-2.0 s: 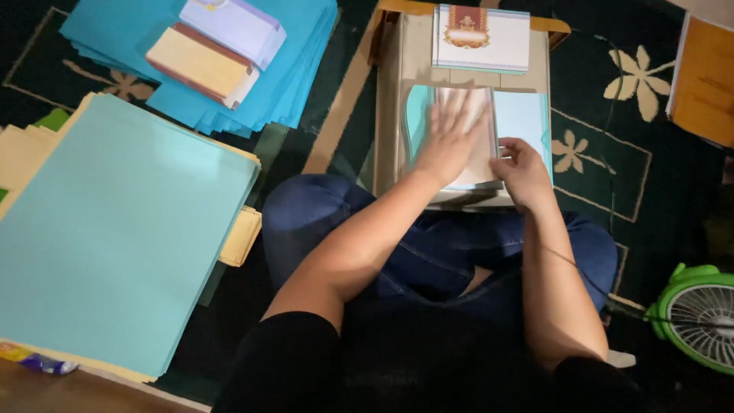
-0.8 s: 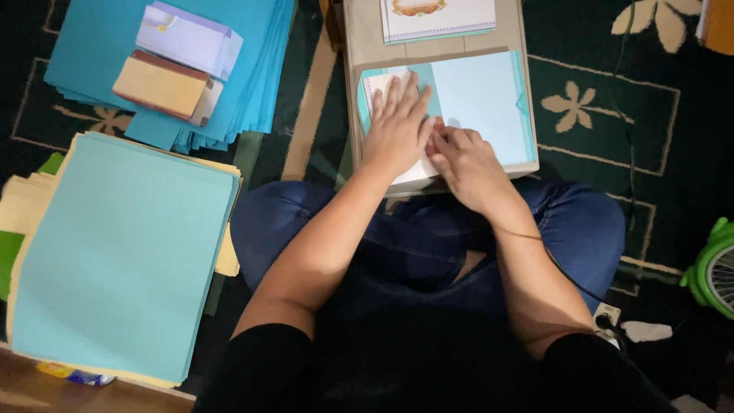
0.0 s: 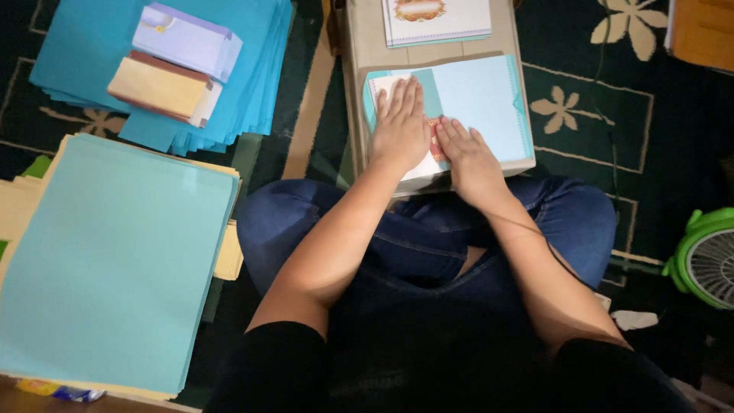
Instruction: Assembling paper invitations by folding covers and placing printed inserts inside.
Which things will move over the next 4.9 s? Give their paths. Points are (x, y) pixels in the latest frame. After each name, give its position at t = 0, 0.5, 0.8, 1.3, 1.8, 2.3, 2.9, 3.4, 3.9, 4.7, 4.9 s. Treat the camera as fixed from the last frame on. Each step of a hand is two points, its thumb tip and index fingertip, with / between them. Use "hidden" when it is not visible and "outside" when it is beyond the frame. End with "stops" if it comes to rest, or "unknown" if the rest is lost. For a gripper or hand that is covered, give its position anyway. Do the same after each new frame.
white and teal invitation card: (411, 124) (411, 128) (412, 123) (420, 121) (408, 123) (408, 125) (405, 123) (437, 102) (459, 85) (418, 1) (416, 4)
left hand: (425, 118)/(420, 86) (416, 121)/(412, 95) (424, 115)/(429, 116) (427, 119)/(442, 117) (419, 118)/(419, 89) (418, 113)/(416, 100) (421, 183)/(429, 130) (434, 112)/(443, 106) (408, 93)/(415, 90) (414, 119)/(405, 92) (419, 127)/(410, 94)
right hand: (460, 159)/(437, 127) (438, 128)/(434, 93) (479, 105)/(473, 103) (474, 101)/(460, 105) (437, 135)/(438, 120) (423, 122)/(424, 89) (467, 135)/(433, 148) (511, 116)/(505, 102) (494, 84)/(498, 70) outside (393, 74)/(381, 73)

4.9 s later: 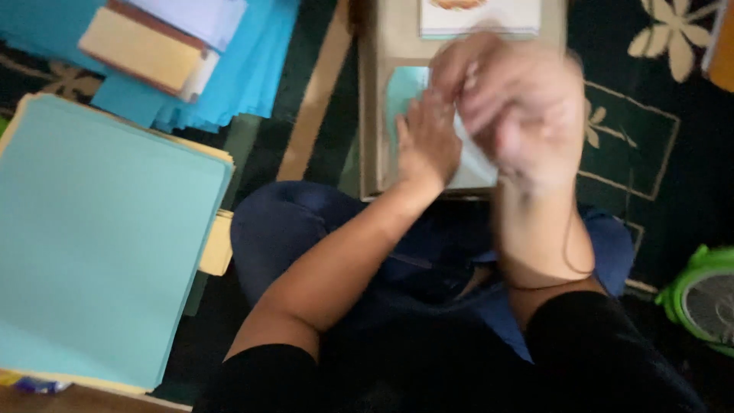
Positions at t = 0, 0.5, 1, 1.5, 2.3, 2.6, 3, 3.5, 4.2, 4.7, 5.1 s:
white and teal invitation card: (468, 155) (468, 155) (468, 155) (506, 142) (474, 150) (473, 134) (464, 141) (461, 154) (533, 158) (600, 109) (516, 142)
left hand: (453, 137)/(448, 100) (457, 119)/(451, 91) (473, 146)/(490, 122) (490, 158)/(497, 132) (481, 124)/(483, 81) (472, 127)/(474, 89) (462, 120)/(465, 86) (461, 122)/(465, 87) (480, 130)/(516, 107) (455, 88)/(439, 64) (470, 117)/(464, 76)
right hand: (505, 136)/(470, 116) (555, 306)/(553, 312) (554, 141)/(563, 124) (557, 134)/(564, 150) (496, 167)/(478, 134) (485, 130)/(482, 95) (473, 136)/(485, 97) (483, 162)/(492, 139) (505, 149)/(538, 92) (527, 129)/(539, 101) (493, 141)/(498, 114)

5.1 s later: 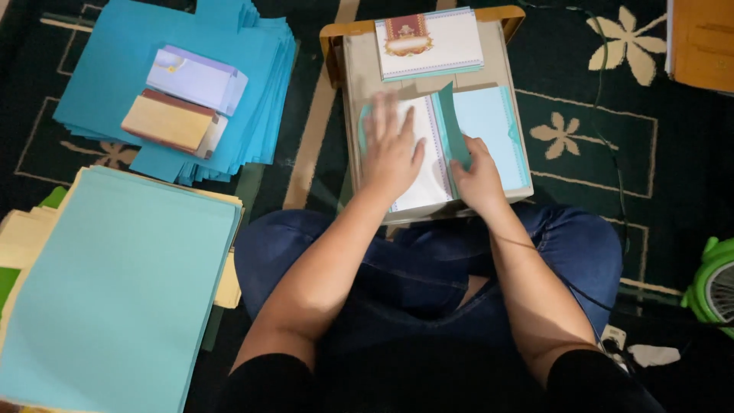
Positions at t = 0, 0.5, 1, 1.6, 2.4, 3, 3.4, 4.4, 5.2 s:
white and teal invitation card: (422, 149) (414, 160) (414, 160) (420, 154) (411, 158) (421, 156) (409, 160) (456, 147) (427, 34)
left hand: (422, 143)/(411, 112) (433, 155)/(431, 124) (422, 156)/(420, 123) (431, 165)/(443, 155) (425, 155)/(433, 127) (415, 147)/(408, 121) (415, 146)/(410, 121) (434, 167)/(451, 149) (430, 165)/(436, 141)
right hand: (451, 162)/(451, 139) (440, 175)/(431, 155) (439, 146)/(427, 119) (473, 152)/(466, 149) (442, 175)/(445, 157) (425, 133)/(421, 104) (424, 187)/(436, 152) (503, 143)/(528, 116) (473, 14)/(474, 3)

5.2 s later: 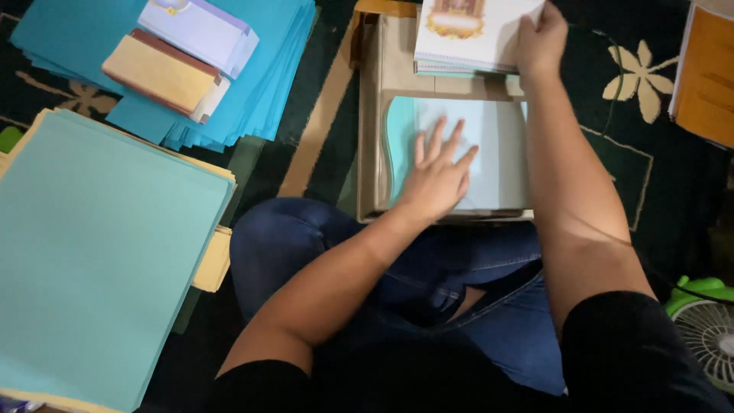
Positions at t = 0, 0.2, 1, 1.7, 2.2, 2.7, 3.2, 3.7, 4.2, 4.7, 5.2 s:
white and teal invitation card: (473, 154) (473, 154) (489, 160) (461, 157) (456, 155) (451, 156) (458, 157) (487, 131) (465, 159) (459, 157) (459, 162)
left hand: (465, 171)/(476, 147) (474, 178)/(485, 156) (487, 197)/(491, 159) (460, 153)/(472, 113) (459, 153)/(462, 123) (456, 149)/(462, 121) (472, 158)/(500, 138) (453, 123)/(447, 109) (468, 163)/(475, 139) (471, 166)/(473, 137) (464, 152)/(464, 152)
right hand: (529, 17)/(531, 5) (529, 28)/(563, 5) (542, 175)/(560, 161) (483, 191)/(476, 179) (475, 128)/(479, 101) (473, 207)/(481, 187) (492, 185)/(491, 180) (499, 168)/(512, 148) (500, 174)/(505, 156) (488, 157)/(476, 125) (493, 197)/(484, 173)

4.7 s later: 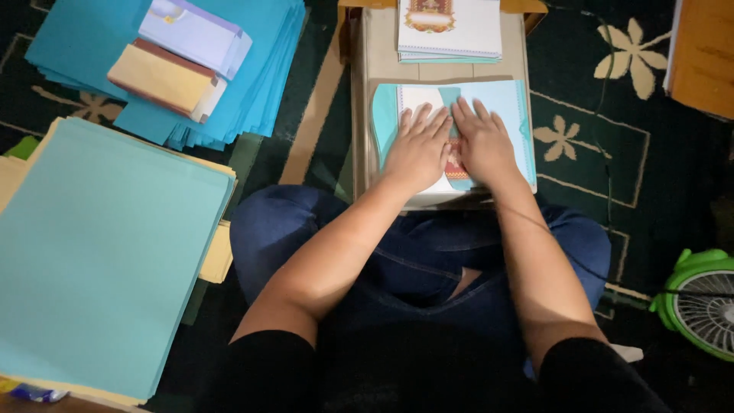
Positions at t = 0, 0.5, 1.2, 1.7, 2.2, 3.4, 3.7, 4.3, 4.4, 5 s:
white and teal invitation card: (436, 138) (435, 140) (442, 138) (437, 138) (431, 138) (428, 129) (485, 108) (452, 12) (453, 21) (453, 21)
left hand: (450, 147)/(450, 119) (442, 134)/(443, 134) (443, 149)/(466, 157) (450, 144)/(473, 143) (440, 138)/(442, 111) (443, 170)/(450, 150) (437, 120)/(440, 119) (456, 153)/(462, 129) (462, 156)/(466, 128) (473, 173)/(471, 129)
right hand: (467, 137)/(453, 106) (472, 175)/(462, 152) (501, 138)/(491, 133) (491, 142)/(478, 147) (454, 146)/(451, 115) (518, 126)/(492, 103) (534, 107)/(531, 99) outside/(512, 9) (506, 24)/(510, 43) (513, 144)/(534, 138)

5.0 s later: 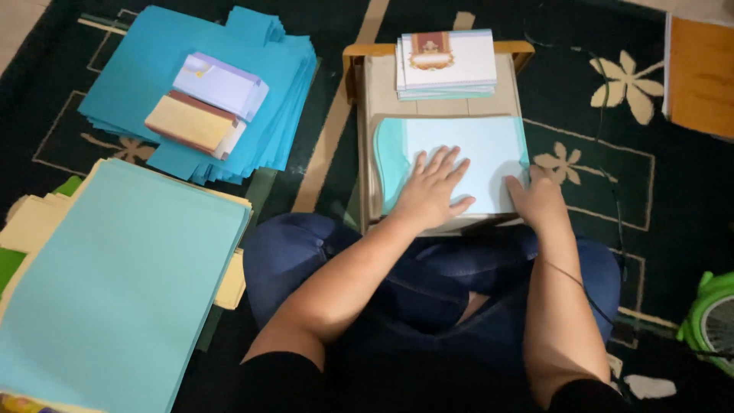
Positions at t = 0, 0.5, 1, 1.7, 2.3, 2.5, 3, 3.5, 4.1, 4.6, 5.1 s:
white and teal invitation card: (453, 165) (469, 160) (449, 163) (428, 167) (429, 169) (430, 167) (439, 161) (449, 140) (419, 179) (429, 178) (422, 178)
left hand: (472, 202)/(467, 161) (467, 178)/(468, 169) (454, 157)/(454, 159) (436, 166)/(434, 138) (435, 166)/(433, 140) (434, 164)/(433, 138) (442, 174)/(468, 145) (415, 135)/(406, 121) (446, 165)/(444, 135) (435, 167)/(428, 140) (426, 165)/(425, 138)
right hand: (509, 174)/(530, 167) (521, 156)/(492, 149) (542, 167)/(521, 135) (465, 181)/(458, 160) (456, 181)/(458, 155) (463, 189)/(477, 172) (468, 186)/(462, 163) (466, 169)/(488, 141) (448, 183)/(444, 175) (450, 162)/(431, 134) (473, 214)/(449, 187)

